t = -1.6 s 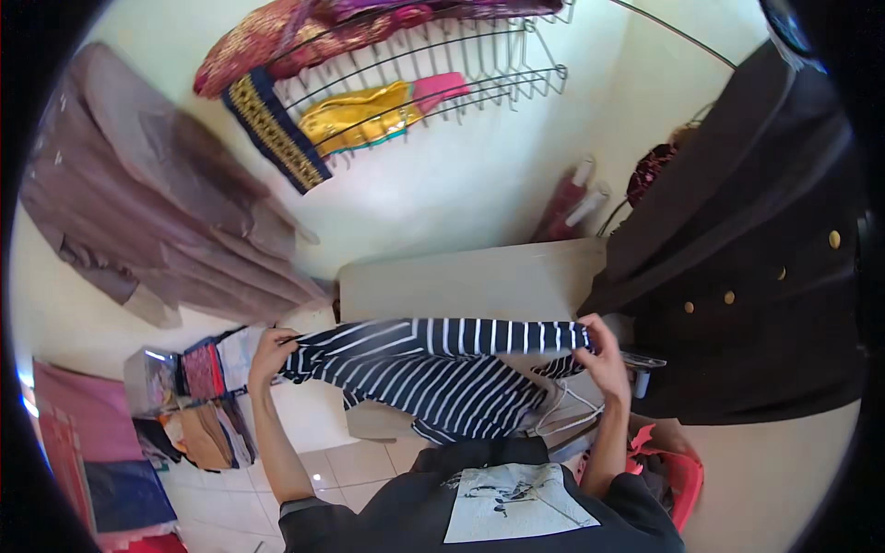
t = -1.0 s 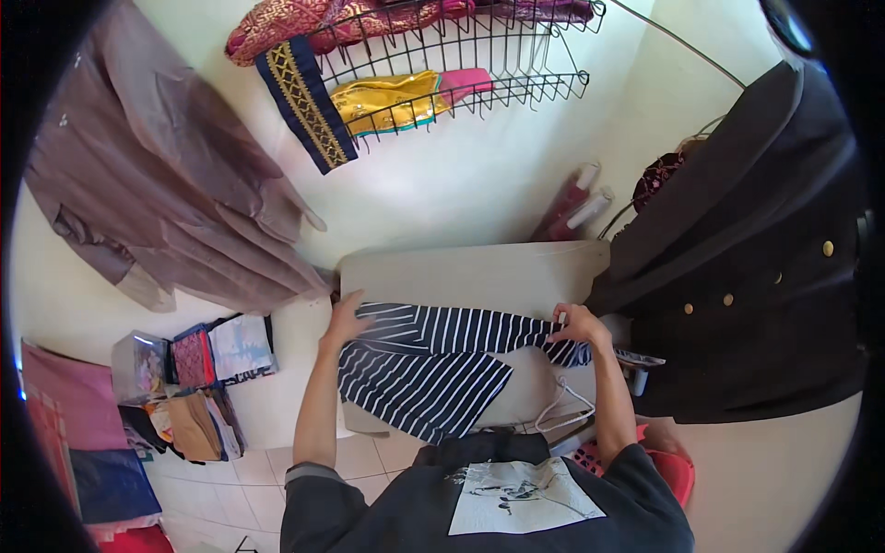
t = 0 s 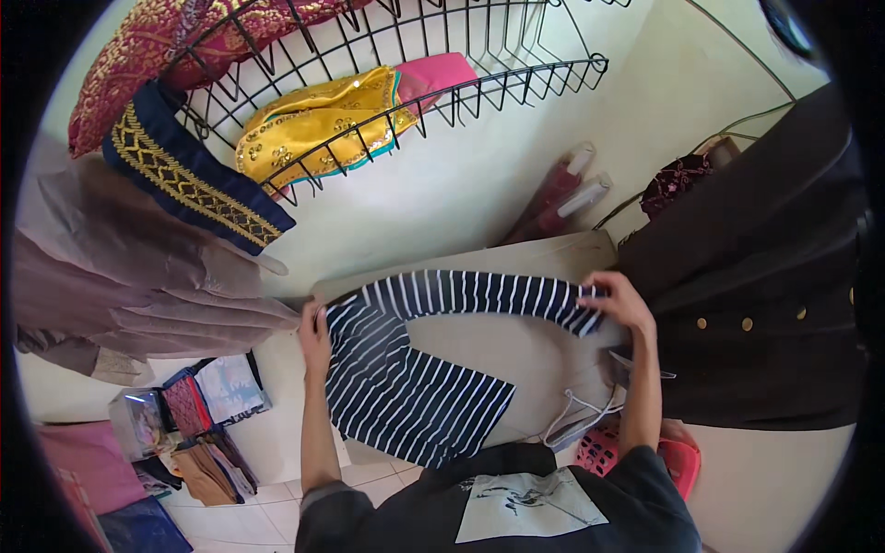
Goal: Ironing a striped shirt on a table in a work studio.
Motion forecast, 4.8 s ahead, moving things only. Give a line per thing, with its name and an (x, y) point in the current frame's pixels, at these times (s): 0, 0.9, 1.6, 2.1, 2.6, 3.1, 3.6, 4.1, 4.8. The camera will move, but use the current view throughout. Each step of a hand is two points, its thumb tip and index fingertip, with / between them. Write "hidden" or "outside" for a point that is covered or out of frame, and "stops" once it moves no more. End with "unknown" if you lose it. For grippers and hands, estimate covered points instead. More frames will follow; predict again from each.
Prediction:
clothes iron: (629, 371) (629, 371) (629, 371) (629, 371) (639, 367) (535, 310) (540, 299) (499, 297) (455, 303)
left hand: (321, 312)/(322, 310) (399, 333)/(386, 303) (390, 380)/(390, 379) (358, 290)/(351, 278) (364, 287)/(358, 277) (442, 357)/(433, 311) (438, 357)/(438, 321) (419, 337)/(396, 299) (418, 336)/(389, 298)
right hand: (582, 306)/(588, 297) (579, 275)/(591, 256) (548, 305)/(559, 283) (583, 380)/(595, 377) (643, 374)/(647, 371) (544, 299)/(559, 298) (540, 289)/(553, 283) (505, 287)/(521, 281) (467, 299)/(472, 291)

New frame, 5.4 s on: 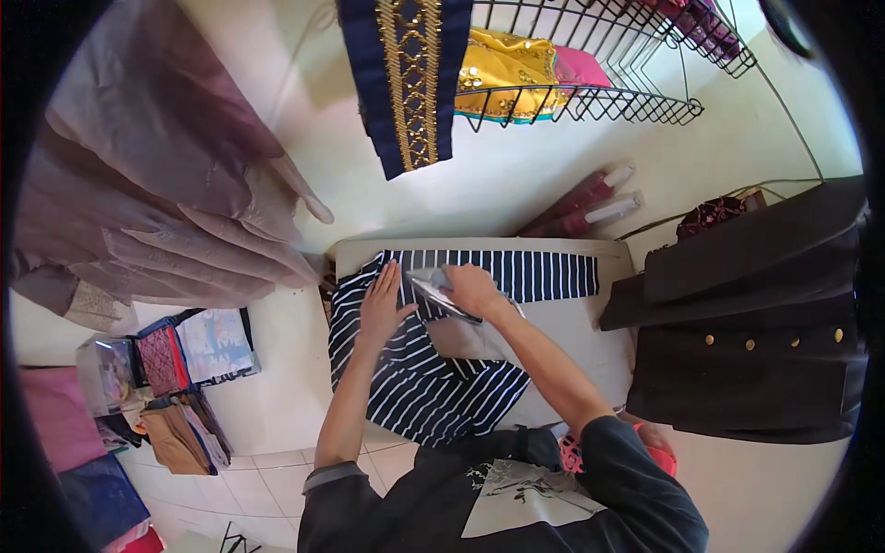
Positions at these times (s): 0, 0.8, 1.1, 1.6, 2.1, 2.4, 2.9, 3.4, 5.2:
navy and white striped shirt: (415, 353) (415, 353) (415, 353) (415, 353) (414, 333) (408, 337) (414, 346) (438, 358) hidden
clothes iron: (440, 292) (509, 317) (560, 325) (579, 313) (621, 330) (622, 352) (613, 360) (627, 360) (638, 366)
left hand: (415, 307)/(397, 265) (408, 309)/(392, 265) (406, 308)/(392, 264) (403, 306)/(389, 262) (355, 277)/(345, 247) (356, 277)/(350, 260) (348, 274)/(343, 266) (353, 278)/(348, 270) outside
right hand: (445, 288)/(450, 273) (513, 320)/(518, 306) (563, 317)/(574, 313) (583, 302)/(594, 300) (631, 334)/(633, 329) (624, 361)/(627, 355) (602, 381)/(619, 375) (626, 374)/(626, 371) (499, 516)/(514, 502)

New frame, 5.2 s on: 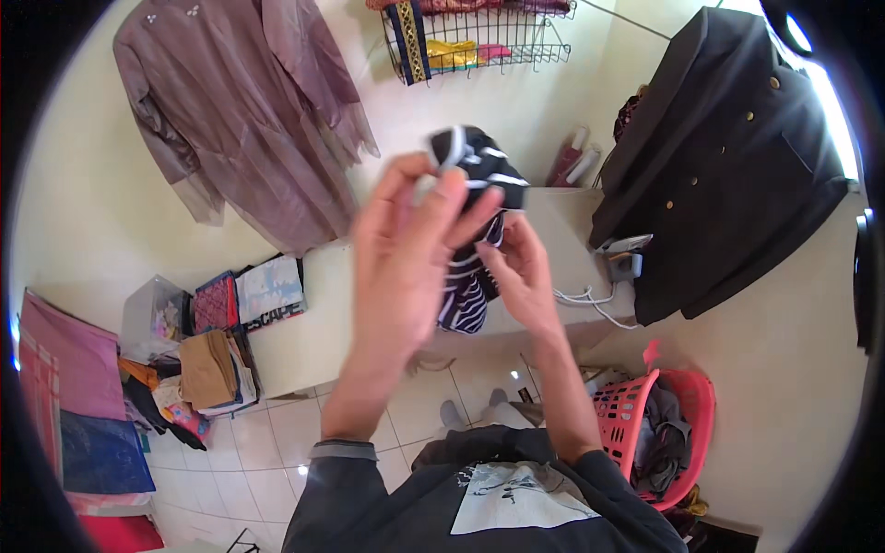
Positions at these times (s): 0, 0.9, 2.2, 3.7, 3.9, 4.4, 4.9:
navy and white striped shirt: (473, 228) (506, 287) (485, 343) (475, 261) (479, 268) stops
left hand: (445, 184)/(453, 159) (465, 207)/(444, 197) (350, 321)/(355, 304) (410, 317)/(386, 313) (406, 334)/(384, 332) (395, 331)/(388, 334) (390, 334)/(381, 336)
right hand: (480, 247)/(488, 227) (561, 253)/(570, 249) (640, 295)/(638, 284) (512, 226)/(517, 208) (552, 289)/(571, 271) (542, 341)/(556, 344) (568, 337)/(574, 340)

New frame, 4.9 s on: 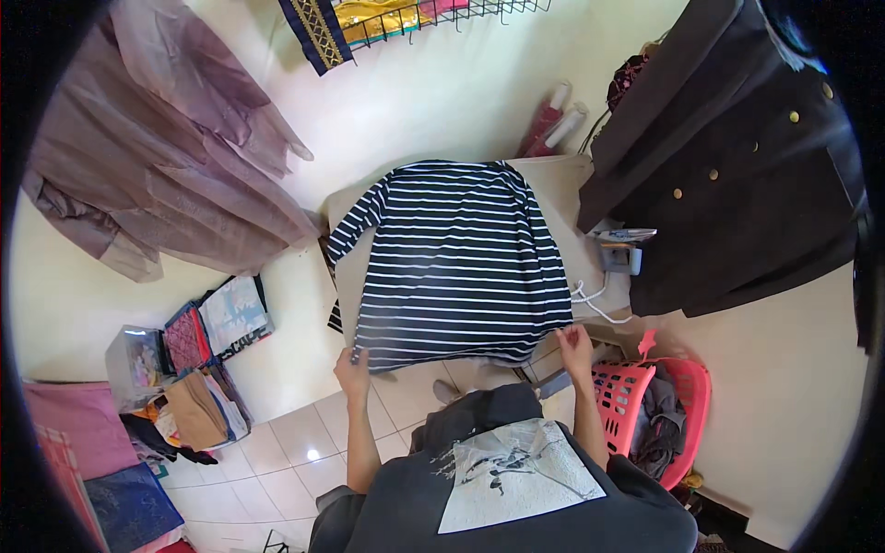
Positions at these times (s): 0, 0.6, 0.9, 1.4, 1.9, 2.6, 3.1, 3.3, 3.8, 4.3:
navy and white striped shirt: (454, 265) (450, 261) (443, 260) (442, 230) (439, 369) (455, 239) (466, 247) (471, 251) (478, 255) (475, 270)
left hand: (364, 350)/(356, 352) (361, 365)/(354, 368) (358, 370)/(357, 377) (302, 357)/(297, 359) (162, 423)/(158, 411) (340, 205)/(324, 203) (395, 328)/(378, 327) (372, 328)/(370, 332) (375, 335)/(372, 337) (373, 354)/(366, 354)
right hand: (557, 331)/(564, 333) (499, 179)/(514, 167) (423, 176)/(425, 166) (478, 126)/(472, 117) (723, 266)/(711, 239) (550, 168)/(563, 161) (545, 300)/(559, 294) (573, 298)/(582, 298) (548, 337)/(567, 333) (562, 354)/(562, 361)

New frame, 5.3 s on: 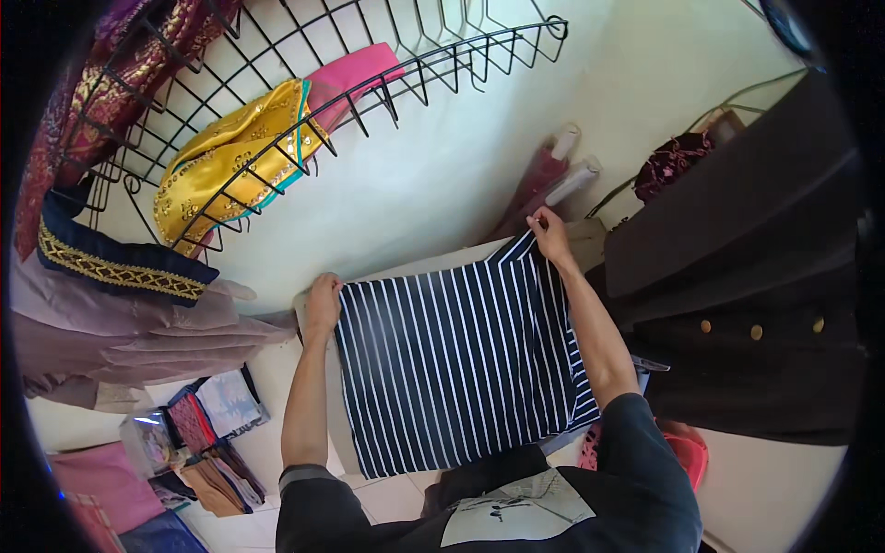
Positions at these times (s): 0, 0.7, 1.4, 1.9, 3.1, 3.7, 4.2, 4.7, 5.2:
clothes iron: (646, 372) (646, 372) (646, 372) (646, 372) (646, 372) (627, 369) (577, 360) (450, 337) (415, 364)
left hand: (341, 287)/(339, 284) (330, 296)/(321, 293) (335, 354)/(315, 339) (380, 394)/(360, 373) (382, 446)/(365, 432) (388, 368)/(374, 342) (388, 361)/(371, 335) (390, 362)/(374, 336) (382, 361)/(366, 335)
right hand: (528, 219)/(535, 223) (519, 230)/(521, 218) (496, 358)/(499, 331) (505, 354)/(513, 326) (486, 402)/(494, 373) (611, 373)/(641, 374) (591, 351)/(600, 341) (466, 321)/(473, 312) (439, 342)/(441, 326)

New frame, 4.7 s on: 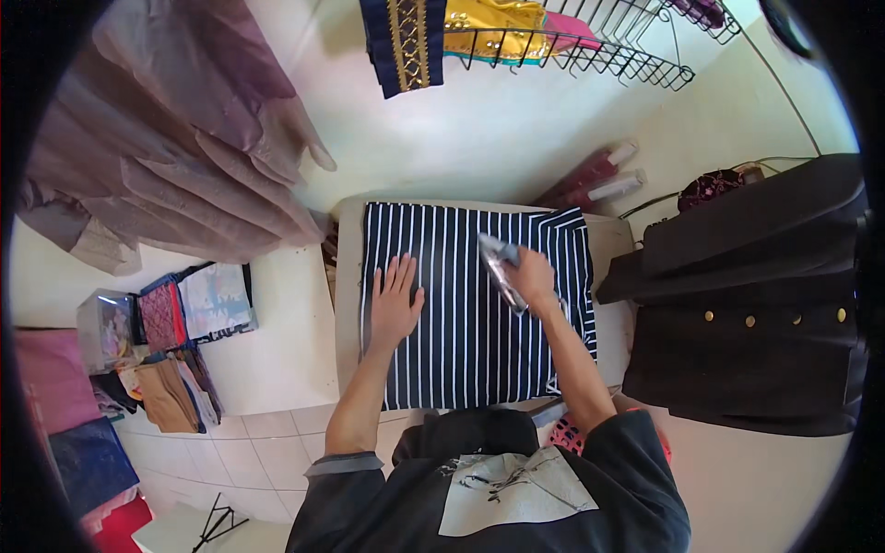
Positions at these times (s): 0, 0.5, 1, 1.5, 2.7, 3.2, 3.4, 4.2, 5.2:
clothes iron: (505, 270) (466, 286) (451, 298) (429, 330) (419, 281) (412, 256) (409, 249) (441, 364) (512, 307)
left hand: (420, 290)/(412, 260) (412, 287)/(403, 257) (390, 287)/(384, 259) (378, 348)/(358, 325) (369, 409)/(376, 407) (387, 372)/(377, 354) (400, 338)/(387, 308) (386, 339)/(380, 309) (379, 340)/(373, 308)
right hand: (505, 268)/(511, 263) (475, 282)/(479, 268) (461, 303)/(465, 291) (442, 328)/(446, 315) (425, 272)/(432, 257) (412, 245)/(423, 235) (410, 237)/(423, 230) (449, 370)/(447, 357) (506, 302)/(516, 297)

